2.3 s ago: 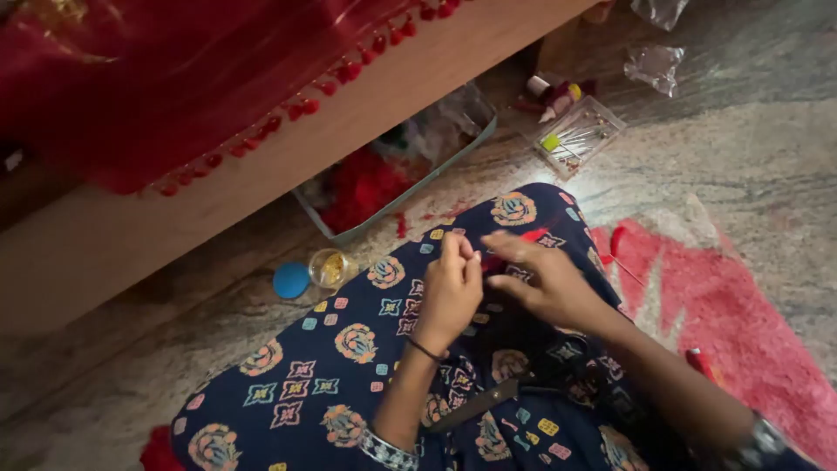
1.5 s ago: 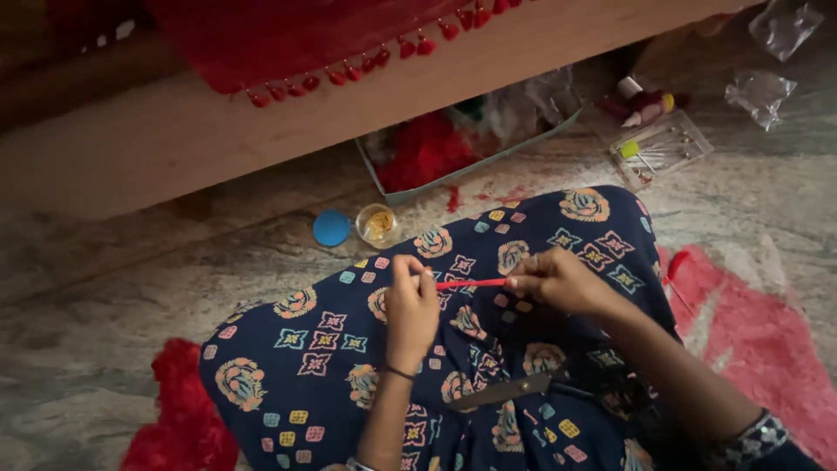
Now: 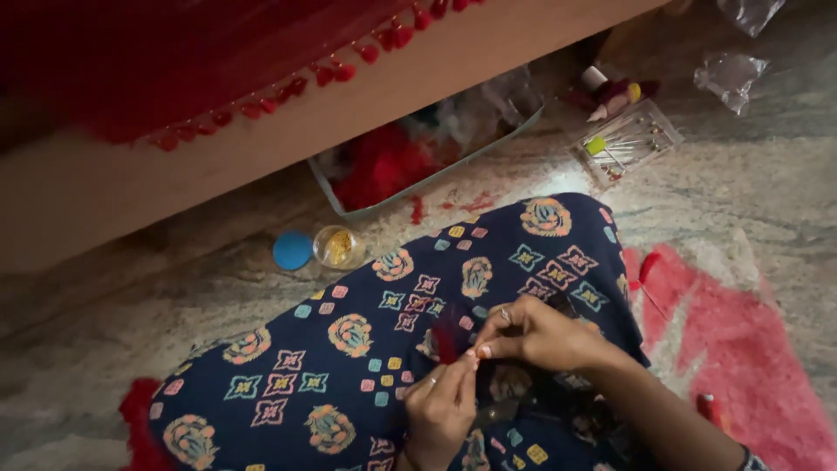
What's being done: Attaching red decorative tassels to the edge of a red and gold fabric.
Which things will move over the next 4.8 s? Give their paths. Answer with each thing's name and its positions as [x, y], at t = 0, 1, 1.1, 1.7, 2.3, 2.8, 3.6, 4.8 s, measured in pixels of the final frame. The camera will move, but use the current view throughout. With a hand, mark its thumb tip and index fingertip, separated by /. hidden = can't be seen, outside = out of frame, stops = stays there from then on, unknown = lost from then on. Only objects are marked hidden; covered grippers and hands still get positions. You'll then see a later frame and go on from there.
red thread strand bundle: [447, 345] [480, 252] [485, 247] [485, 237] [365, 252] [274, 270] [261, 264] [268, 259]
thin metal needle: hidden hidden hidden [539, 209] [506, 152] [349, 214] [321, 221] [353, 221]
left hand: [472, 361]/[471, 355] [480, 256]/[480, 246] [488, 249]/[488, 237] [503, 230]/[506, 225] [389, 243]/[397, 238] [296, 256]/[303, 243] [287, 250]/[299, 235] [297, 254]/[306, 243]
right hand: [482, 354]/[476, 354] [637, 127]/[653, 121] [657, 134]/[662, 129] [543, 215]/[531, 200] [500, 157]/[499, 153] [364, 222]/[354, 215] [314, 231]/[310, 225] [338, 221]/[346, 228]

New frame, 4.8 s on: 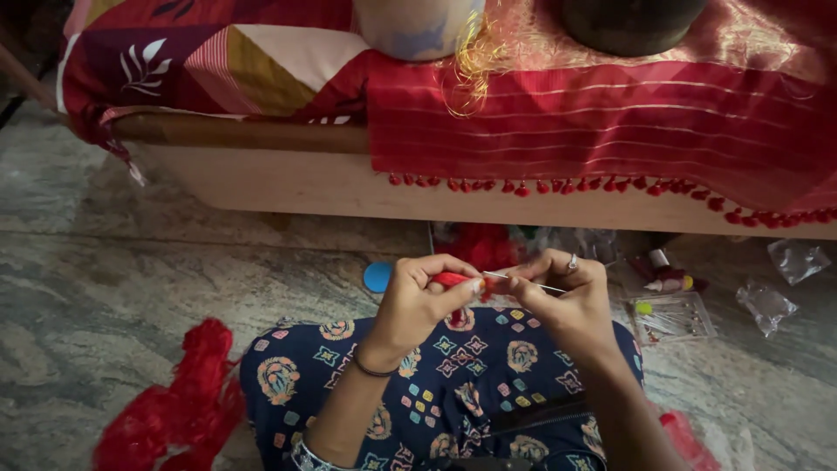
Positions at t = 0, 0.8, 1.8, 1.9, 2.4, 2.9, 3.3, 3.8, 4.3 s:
red thread strand bundle: [452, 279] [452, 284] [471, 295] [472, 295] [477, 309] [457, 296] [477, 324] [476, 302] [473, 285]
thin metal needle: [521, 281] [521, 289] [509, 303] [509, 304] [494, 308] hidden hidden hidden hidden
left hand: [475, 284]/[480, 280] [475, 284]/[479, 283] [472, 278]/[482, 283] [473, 279]/[480, 284] [468, 290]/[476, 295] [475, 293]/[482, 295] [468, 282]/[469, 292] [500, 315]/[493, 288] [448, 267]/[467, 259]
right hand: [511, 277]/[512, 283] [511, 290]/[511, 292] [502, 298]/[501, 300] [502, 298]/[501, 299] [495, 311]/[494, 309] [493, 303]/[488, 281] [494, 292]/[494, 285] [504, 294]/[494, 298] [519, 301]/[521, 291]

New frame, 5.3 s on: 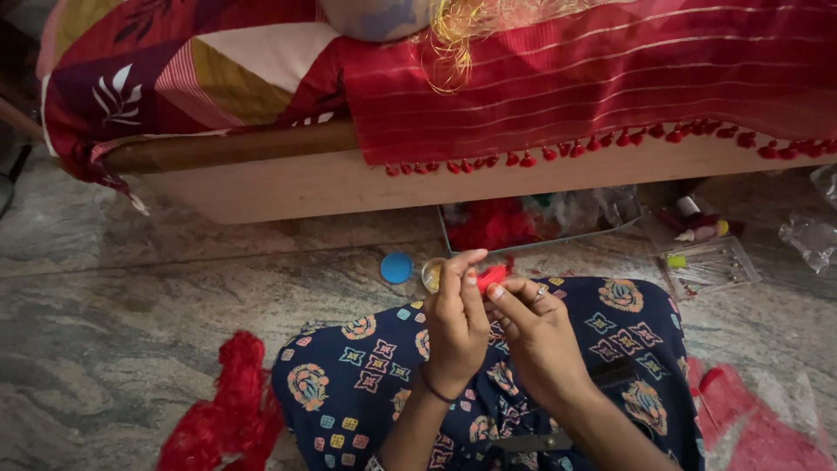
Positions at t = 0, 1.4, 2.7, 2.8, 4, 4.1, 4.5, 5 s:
red thread strand bundle: [490, 277] [480, 277] [479, 299] [474, 297] hidden hidden [464, 312] [476, 309]
left hand: [469, 275]/[480, 254] [459, 271]/[469, 253] [458, 263]/[475, 248] [452, 258]/[468, 241] [456, 264]/[455, 251] [457, 267]/[454, 257] [490, 310]/[482, 297] [488, 313]/[490, 298]
right hand: [498, 289]/[493, 288] [498, 286]/[491, 280] [498, 300]/[486, 286] [504, 294]/[490, 267] [460, 304]/[451, 285] [461, 301]/[452, 291] [489, 315]/[481, 312] [495, 306]/[491, 309]

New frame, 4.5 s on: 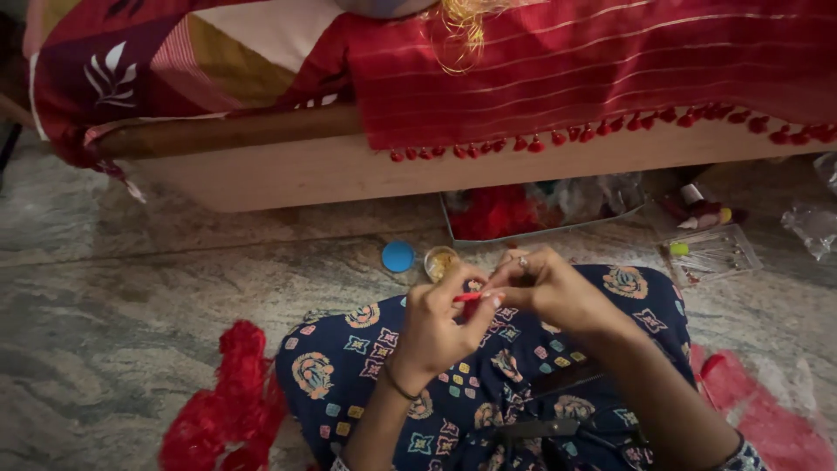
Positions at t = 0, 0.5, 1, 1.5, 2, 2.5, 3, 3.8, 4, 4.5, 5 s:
red thread strand bundle: [468, 297] [480, 294] [448, 280] [463, 292] [468, 284] [455, 277] [449, 274] [437, 266] [437, 265] [408, 271] [427, 278]
large black-handled scissors: [555, 428] [555, 428] [555, 428] [555, 428] [568, 434] [601, 370] [571, 337] [580, 323] [564, 324] [592, 422] [555, 390]
left hand: [495, 294]/[487, 281] [493, 298]/[495, 283] [468, 271]/[469, 260] [477, 278]/[482, 269] [479, 273]/[480, 271] [469, 266]/[471, 266] [464, 262]/[467, 262] [456, 254]/[457, 252] [453, 254]/[456, 251] [425, 258]/[427, 256] [444, 267]/[445, 264]
right hand: [493, 299]/[485, 297] [499, 291]/[495, 294] [588, 338]/[592, 312] outside/[586, 432] [613, 455]/[605, 443] [634, 439]/[630, 415] [558, 407]/[583, 405] [555, 376]/[577, 380] [554, 393]/[572, 387] outside/[644, 459] [595, 349]/[593, 341]

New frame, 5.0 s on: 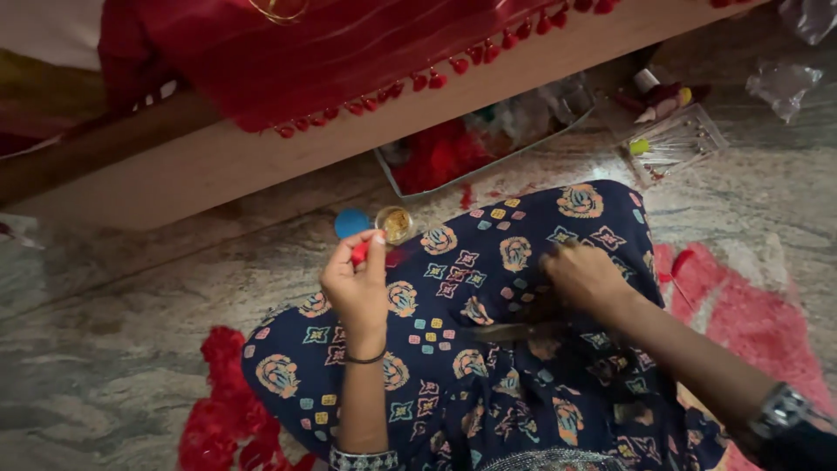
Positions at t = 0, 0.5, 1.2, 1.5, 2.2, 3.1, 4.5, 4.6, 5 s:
red thread strand bundle: [362, 253] [373, 250] [388, 255] [391, 253] [391, 248] [414, 259] [400, 243] [400, 238] [410, 245]
thin metal needle: hidden [460, 232] [431, 236] [435, 237] [427, 233] hidden hidden [434, 267] hidden
left hand: [377, 237]/[378, 233] [392, 235]/[397, 233] [408, 243]/[414, 240] [410, 241]/[416, 236] [402, 233]/[409, 232] [390, 223]/[385, 230] [419, 232]/[420, 228] [415, 229]/[418, 227] [407, 232]/[412, 238]
right hand: [561, 273]/[558, 265] [473, 243]/[469, 231] [441, 239]/[441, 243] [444, 240]/[445, 244] [433, 237]/[431, 239] [408, 228]/[386, 214] [419, 225]/[423, 238] [418, 227]/[420, 234] [417, 233]/[411, 227]

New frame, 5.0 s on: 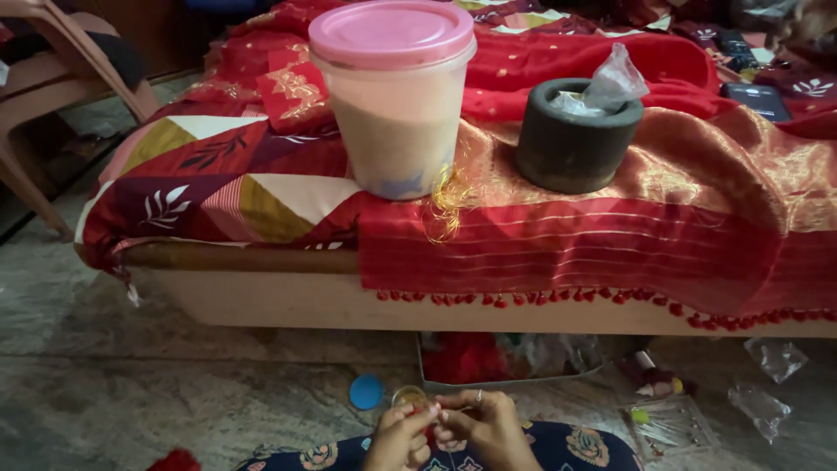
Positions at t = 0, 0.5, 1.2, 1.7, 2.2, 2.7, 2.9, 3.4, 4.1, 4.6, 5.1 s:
red thread strand bundle: [429, 421] [430, 399] [417, 386] [426, 385] [428, 386] [425, 383] [433, 411] [432, 416] [431, 423] [416, 404] [402, 393]
left hand: [430, 408]/[432, 415] [411, 378]/[429, 383] [406, 368]/[412, 353] [416, 383]/[416, 359] [412, 383]/[413, 361] [407, 381]/[411, 360] [419, 377]/[423, 358] [421, 388]/[422, 384] [436, 425]/[432, 421] [422, 403]/[424, 393] [418, 384]/[424, 376]
right hand: [445, 411]/[440, 404] [450, 418]/[447, 390] [460, 384]/[456, 381] [441, 382]/[439, 391] [441, 385]/[439, 395] [443, 392]/[434, 376] [437, 399]/[431, 364] [434, 417]/[430, 410] [444, 417]/[442, 421] [471, 408]/[452, 387] [468, 384]/[463, 380]

